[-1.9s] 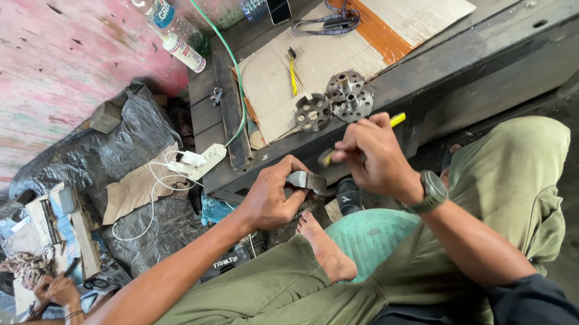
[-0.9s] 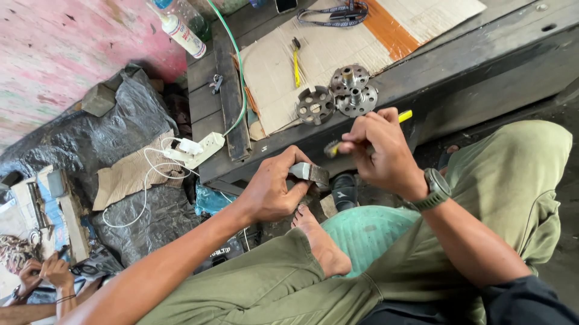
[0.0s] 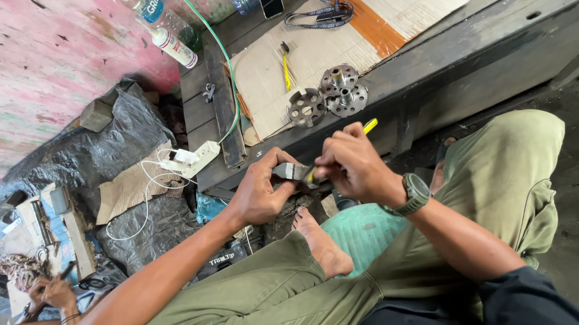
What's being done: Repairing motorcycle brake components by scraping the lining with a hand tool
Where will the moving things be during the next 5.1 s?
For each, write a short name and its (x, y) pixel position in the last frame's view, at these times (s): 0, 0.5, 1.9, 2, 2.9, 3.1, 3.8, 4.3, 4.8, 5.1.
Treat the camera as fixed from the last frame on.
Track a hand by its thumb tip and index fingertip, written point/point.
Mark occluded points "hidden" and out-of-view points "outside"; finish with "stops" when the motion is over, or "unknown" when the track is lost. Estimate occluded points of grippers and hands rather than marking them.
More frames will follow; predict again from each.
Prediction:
yellow-handled wire brush: (340, 152) (354, 131) (344, 151) (345, 149) (329, 154) (335, 148) (335, 149) (333, 151) (330, 160) (330, 162)
left hand: (291, 179)/(293, 171) (290, 175)/(289, 168) (299, 174)/(294, 161) (299, 174)/(296, 161) (299, 175)/(297, 146) (296, 176)/(295, 147) (293, 172)/(294, 145) (290, 172)/(292, 145) (295, 179)/(299, 151) (293, 178)/(299, 152)
right hand: (311, 174)/(322, 166) (332, 137)/(338, 134) (340, 162)/(331, 146) (341, 158)/(332, 139) (319, 163)/(317, 159) (325, 158)/(325, 154) (324, 159)/(323, 158) (323, 160)/(321, 158) (317, 171)/(315, 170) (317, 170)/(316, 172)

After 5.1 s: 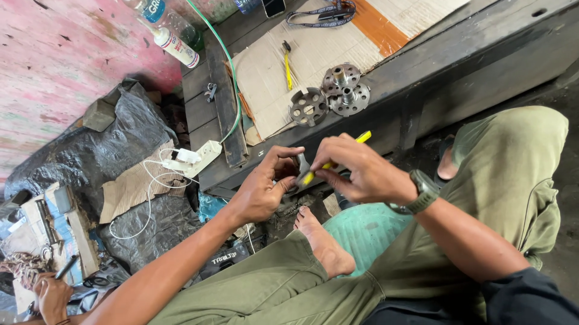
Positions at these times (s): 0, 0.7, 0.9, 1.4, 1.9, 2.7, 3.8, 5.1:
yellow-handled wire brush: (332, 161) (332, 158) (334, 158) (339, 150) (336, 159) (338, 164) (338, 162) (336, 149)
left hand: (295, 177)/(301, 151) (294, 175)/(300, 147) (293, 175)/(299, 147) (291, 175)/(297, 146) (292, 176)/(301, 145) (295, 179)/(306, 151) (296, 178)/(305, 151) (260, 144)/(272, 146)
right hand: (319, 169)/(317, 171) (320, 168)/(317, 170) (321, 167)/(317, 168) (325, 158)/(324, 156) (321, 167)/(321, 168) (320, 174)/(325, 177) (323, 172)/(323, 176) (320, 161)/(316, 160)

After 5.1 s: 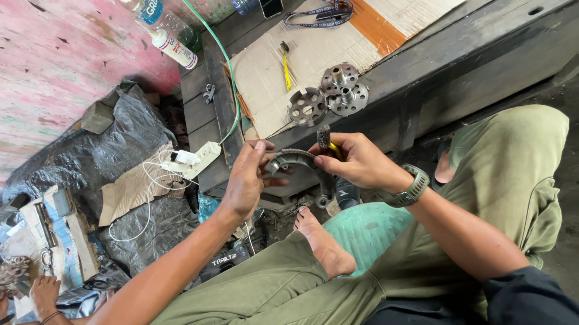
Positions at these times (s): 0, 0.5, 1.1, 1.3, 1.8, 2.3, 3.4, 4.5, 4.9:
curved metal brake shoe: (306, 162) (313, 182) (298, 156) (298, 162) (289, 171) (284, 168) (288, 161) stops
yellow-handled wire brush: (335, 149) (333, 155) (351, 132) (349, 140) (350, 131) (339, 140) (336, 147) stops
left hand: (259, 144)/(271, 146) (299, 175)/(308, 170) (284, 162)/(291, 154) (288, 170)/(294, 158) (283, 164)/(294, 152) (278, 162)/(294, 149) (279, 159)/(288, 141) (283, 162)/(293, 145) (286, 165)/(296, 151)
right hand: (319, 161)/(315, 160) (317, 173)/(317, 173) (336, 143)/(331, 137) (330, 146)/(325, 144) (337, 134)/(327, 128) (335, 143)/(328, 131) (320, 149)/(314, 147) (321, 150)/(317, 151) (320, 147)/(318, 149)

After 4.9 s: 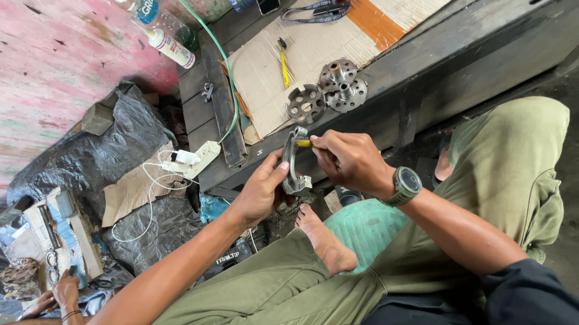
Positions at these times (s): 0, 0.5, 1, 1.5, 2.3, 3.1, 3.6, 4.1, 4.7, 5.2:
curved metal brake shoe: (290, 161) (289, 162) (288, 166) (289, 168) (294, 170) (287, 169) (282, 166) (282, 169) (278, 168) (282, 171)
yellow-handled wire brush: (329, 148) (331, 153) (328, 157) (321, 173) (324, 176) (323, 169) (332, 158) (319, 190) (313, 194) (319, 206)
left hand: (284, 164)/(293, 150) (283, 164)/(291, 148) (280, 162)/(285, 140) (284, 158)/(289, 132) (287, 159)/(300, 131) (281, 158)/(293, 132) (272, 155)/(281, 129) (275, 155)/(292, 140) (270, 152)/(285, 137) (270, 154)/(285, 136)
right hand: (317, 146)/(316, 148) (317, 151)/(314, 156) (314, 156)/(315, 157) (312, 176)/(316, 175) (315, 184)/(316, 185) (313, 179)/(312, 180) (327, 165)/(324, 164) (311, 197)/(311, 196) (303, 198)/(307, 194) (302, 197)/(305, 195)

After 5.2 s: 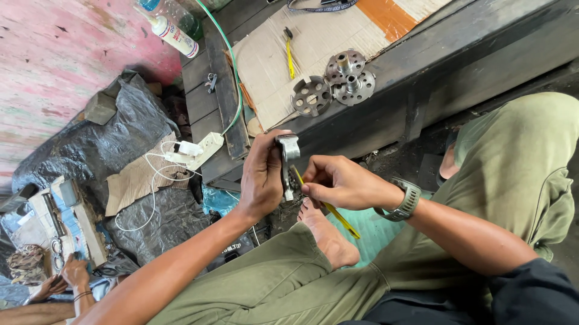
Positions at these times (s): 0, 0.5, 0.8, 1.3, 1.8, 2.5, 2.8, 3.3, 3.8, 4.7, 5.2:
curved metal brake shoe: (287, 164) (285, 164) (290, 164) (295, 159) (299, 165) (303, 166) (300, 161) (301, 163) (289, 159) stops
yellow-handled wire brush: (324, 200) (325, 199) (321, 192) (326, 193) (327, 187) (328, 176) (327, 183) (326, 175) (350, 174) (334, 150) (334, 144)
left hand: (275, 146)/(290, 128) (274, 149)/(287, 130) (275, 146)/(294, 131) (286, 149)/(297, 138) (291, 155)/(304, 150) (297, 166)/(298, 138) (294, 161)/(293, 131) (296, 162)/(297, 133) (284, 160)/(286, 131) (286, 158)/(282, 128) (285, 154)/(290, 130)
right hand: (307, 191)/(310, 189) (310, 185)/(311, 183) (311, 176)/(310, 174) (315, 177)/(313, 175) (315, 169)/(315, 170) (319, 162)/(319, 159) (316, 165)/(316, 165) (318, 156)/(318, 155) (332, 149)/(331, 157) (325, 153)/(320, 147) (328, 147)/(321, 139)

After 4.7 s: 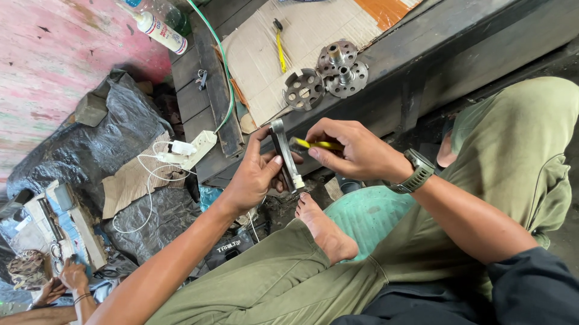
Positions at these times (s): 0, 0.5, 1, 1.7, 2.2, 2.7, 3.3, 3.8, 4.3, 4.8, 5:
curved metal brake shoe: (285, 155) (285, 156) (285, 157) (283, 157) (285, 157) (285, 159) (282, 162) (275, 167) stops
yellow-handled wire brush: (326, 146) (325, 141) (320, 155) (321, 151) (318, 164) (322, 153) (317, 167) (311, 169) (310, 185) (306, 194) (309, 186)
left hand: (278, 156)/(273, 126) (277, 152)/(281, 128) (277, 150)/(280, 126) (277, 152)/(281, 126) (279, 151)/(282, 127) (277, 150)/(283, 129) (278, 149)/(286, 128) (274, 150)/(289, 132) (270, 147)/(283, 131) (277, 148)/(290, 131) (281, 148)/(296, 134)
right hand: (316, 150)/(312, 144) (319, 144)/(312, 136) (311, 157)/(308, 153) (314, 150)/(315, 148) (310, 160)/(310, 161) (314, 148)/(312, 149) (310, 161)/(305, 164) (305, 163)/(306, 169) (299, 184)/(302, 188) (297, 194)/(298, 197) (299, 184)/(300, 188)

